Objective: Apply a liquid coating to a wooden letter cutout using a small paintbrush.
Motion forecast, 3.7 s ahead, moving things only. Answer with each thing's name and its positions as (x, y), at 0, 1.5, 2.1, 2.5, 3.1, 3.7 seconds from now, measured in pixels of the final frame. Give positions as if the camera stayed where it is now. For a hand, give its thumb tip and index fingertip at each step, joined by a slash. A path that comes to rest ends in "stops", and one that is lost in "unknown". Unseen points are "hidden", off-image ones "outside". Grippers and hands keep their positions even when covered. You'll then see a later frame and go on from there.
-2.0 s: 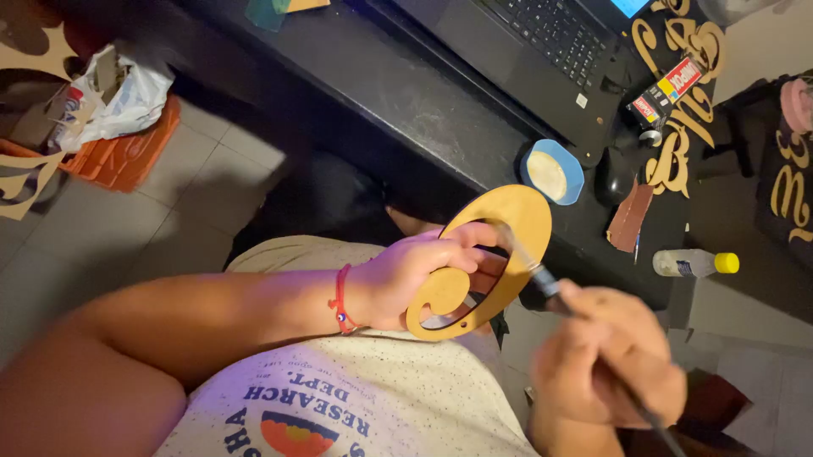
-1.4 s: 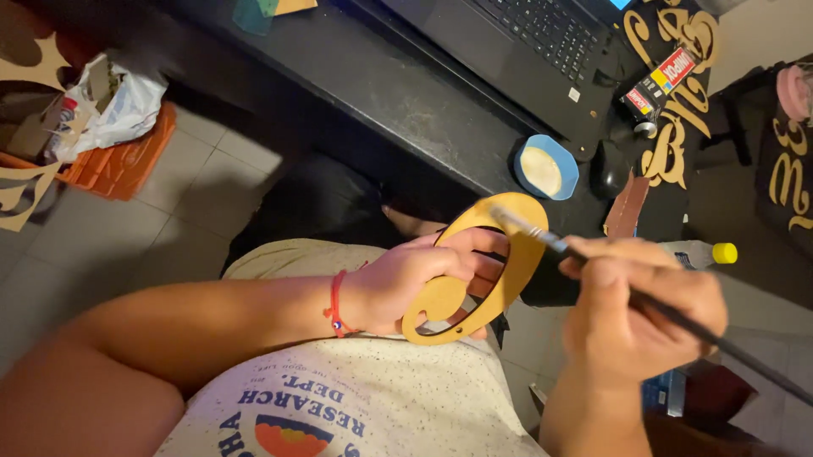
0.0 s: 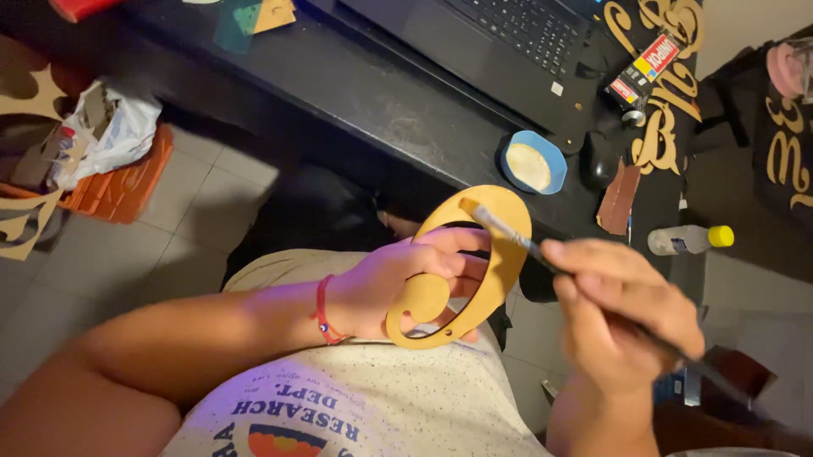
long black-handled paintbrush: (616, 317) (598, 338) (581, 357) (616, 347) (569, 357) (653, 366)
wooden letter C cutout: (462, 267) (460, 262) (459, 261) (458, 264) (458, 263) (444, 226)
left hand: (462, 274)/(507, 252) (451, 275)/(505, 246) (450, 270)/(478, 260) (450, 274)/(502, 247) (447, 270)/(462, 258) (416, 188)/(475, 209)
right hand: (557, 275)/(583, 284) (557, 293)/(584, 313) (535, 328)/(554, 329) (579, 295)/(618, 326) (524, 328)/(547, 336) (669, 374)/(693, 382)

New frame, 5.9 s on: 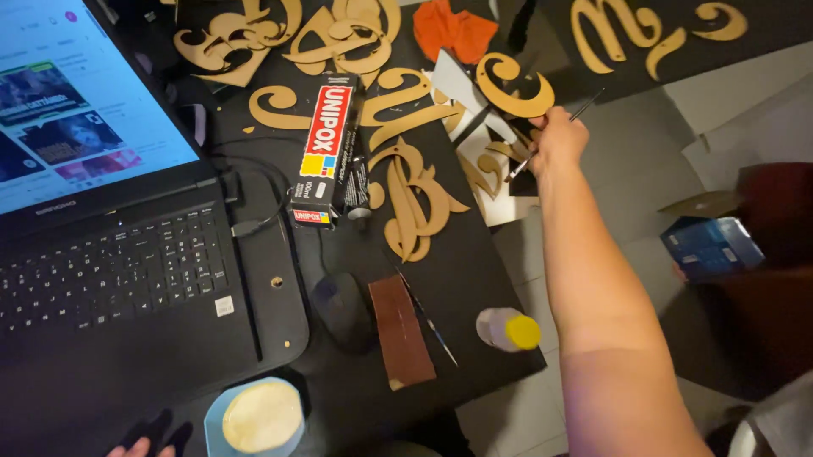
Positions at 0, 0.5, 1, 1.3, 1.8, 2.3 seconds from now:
long black-handled paintbrush: (555, 135) (526, 146) (535, 153) (570, 169) (443, 177) (491, 188)
wooden letter C cutout: (514, 86) (488, 92) (480, 93) stops
right hand: (554, 112)/(549, 117) (518, 130)/(520, 136) (525, 136)/(534, 127) (554, 138)/(559, 158) (438, 206)/(453, 198) (449, 180)/(449, 177)

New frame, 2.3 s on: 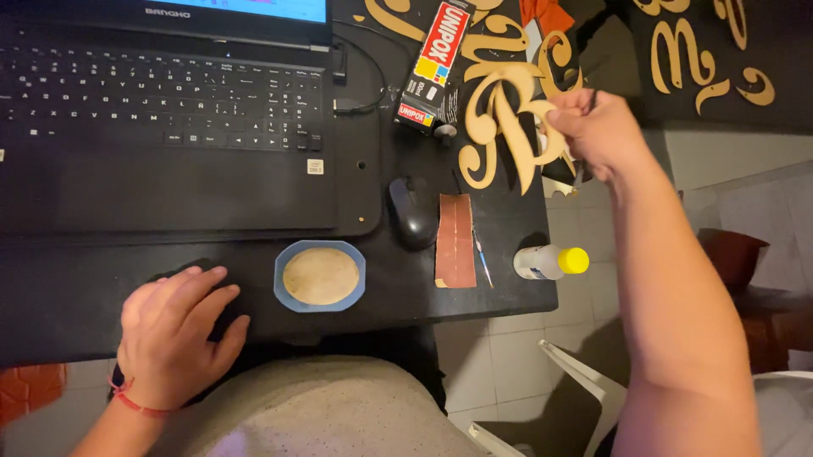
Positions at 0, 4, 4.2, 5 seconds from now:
long black-handled paintbrush: (584, 133) hidden hidden (307, 402)
wooden letter B cutout: (518, 123) hidden hidden (257, 322)

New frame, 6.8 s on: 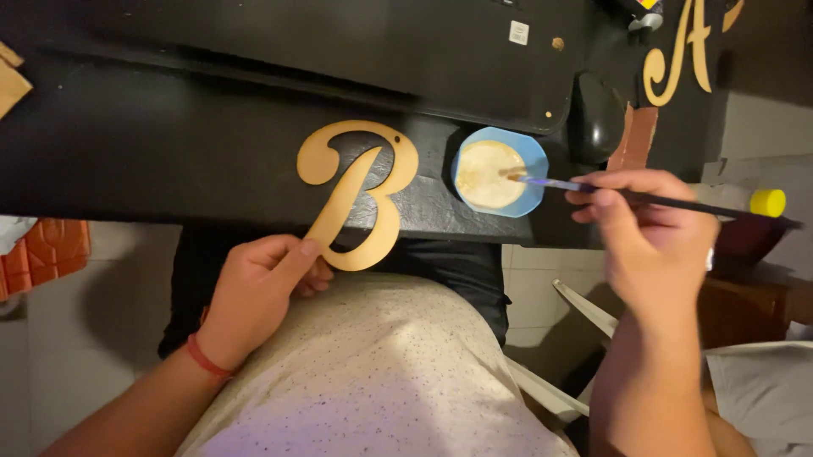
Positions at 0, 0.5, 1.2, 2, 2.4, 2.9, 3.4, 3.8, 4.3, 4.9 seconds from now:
long black-handled paintbrush: (648, 199) (589, 236) (436, 233) (556, 351) outside outside outside outside outside outside
wooden letter B cutout: (360, 192) (361, 204) (368, 215) (410, 277) (450, 390) outside outside outside outside outside
left hand: (315, 246)/(326, 272) (321, 256)/(320, 296) (322, 261)/(281, 294) (328, 337)/(278, 363) (367, 441)/outside outside outside outside outside outside
right hand: (599, 187)/(595, 188) (572, 226)/(576, 219) (389, 217)/(395, 219) (507, 326)/(513, 307) outside outside outside outside outside outside

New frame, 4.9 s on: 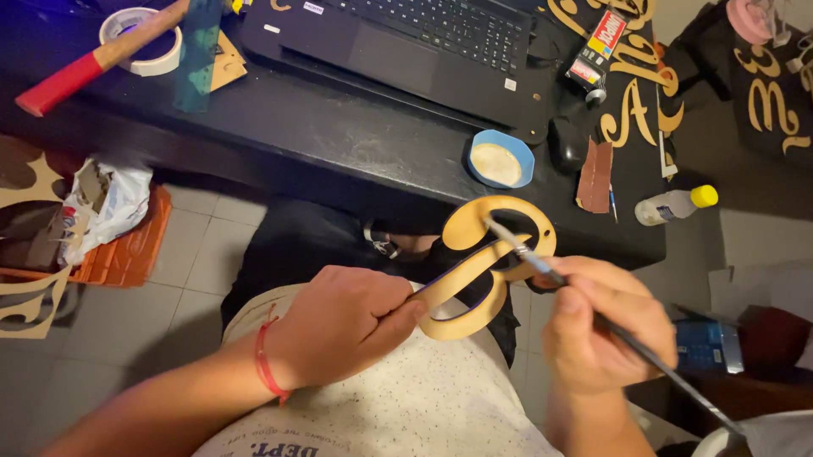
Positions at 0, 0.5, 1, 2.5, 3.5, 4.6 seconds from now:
long black-handled paintbrush: (610, 325) (686, 292) (535, 329) (564, 286) (522, 186) (462, 172)
wooden letter B cutout: (485, 265) (476, 275) (398, 314) (390, 319) (361, 168) (352, 156)
left hand: (415, 305)/(382, 324) (399, 301)/(353, 320) (382, 267)/(364, 277) (400, 256)/(412, 225) (345, 138)/(324, 106) (331, 194)/(343, 126)
right hand: (568, 287)/(572, 276) (677, 304)/(670, 280) (572, 313)/(539, 335) (569, 285)/(557, 281) (496, 181)/(501, 173) (432, 171)/(435, 174)

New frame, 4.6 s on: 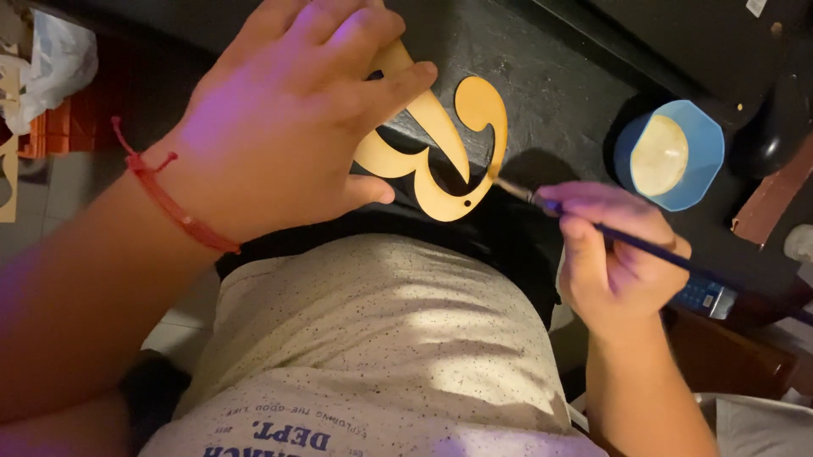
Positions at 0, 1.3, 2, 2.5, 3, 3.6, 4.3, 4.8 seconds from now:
long black-handled paintbrush: (629, 241) (694, 417) outside outside outside outside outside outside
wooden letter B cutout: (429, 140) (611, 368) outside outside outside outside outside outside
left hand: (382, 195)/(425, 79) (592, 313)/(561, 317) outside outside outside outside outside outside
right hand: (570, 216)/(571, 212) (647, 373)/(649, 358) outside outside outside outside outside outside

